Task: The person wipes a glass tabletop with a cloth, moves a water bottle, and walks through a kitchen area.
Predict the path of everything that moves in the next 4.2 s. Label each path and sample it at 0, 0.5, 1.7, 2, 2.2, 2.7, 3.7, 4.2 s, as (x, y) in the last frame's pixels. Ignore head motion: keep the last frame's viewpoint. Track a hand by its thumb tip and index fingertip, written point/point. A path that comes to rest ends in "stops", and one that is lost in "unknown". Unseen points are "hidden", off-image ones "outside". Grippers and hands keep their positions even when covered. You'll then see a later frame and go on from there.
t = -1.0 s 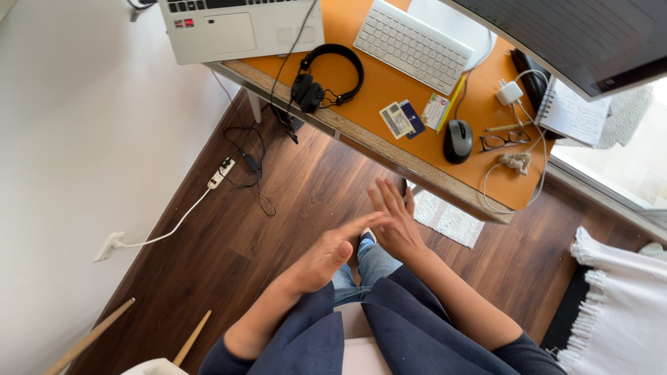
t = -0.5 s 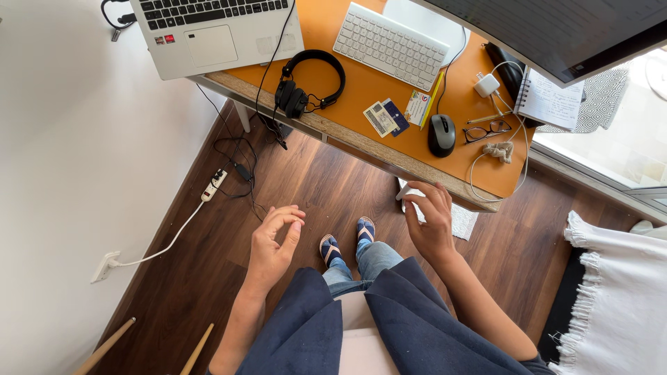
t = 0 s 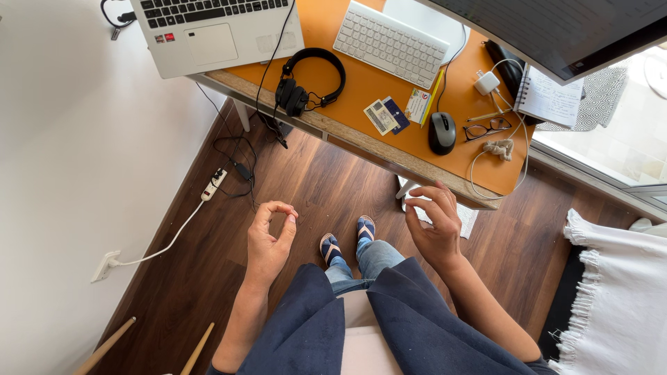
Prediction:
left hand: (292, 217)/(291, 211) (290, 222)/(287, 214) (437, 253)/(437, 248) (495, 291)/(493, 286) (530, 314)/(527, 307) (586, 338)/(587, 333) (553, 327)/(566, 324) (611, 250)/(617, 245)
right hand: (408, 206)/(408, 202) (408, 210)/(411, 210) (571, 318)/(576, 322) outside outside outside outside outside

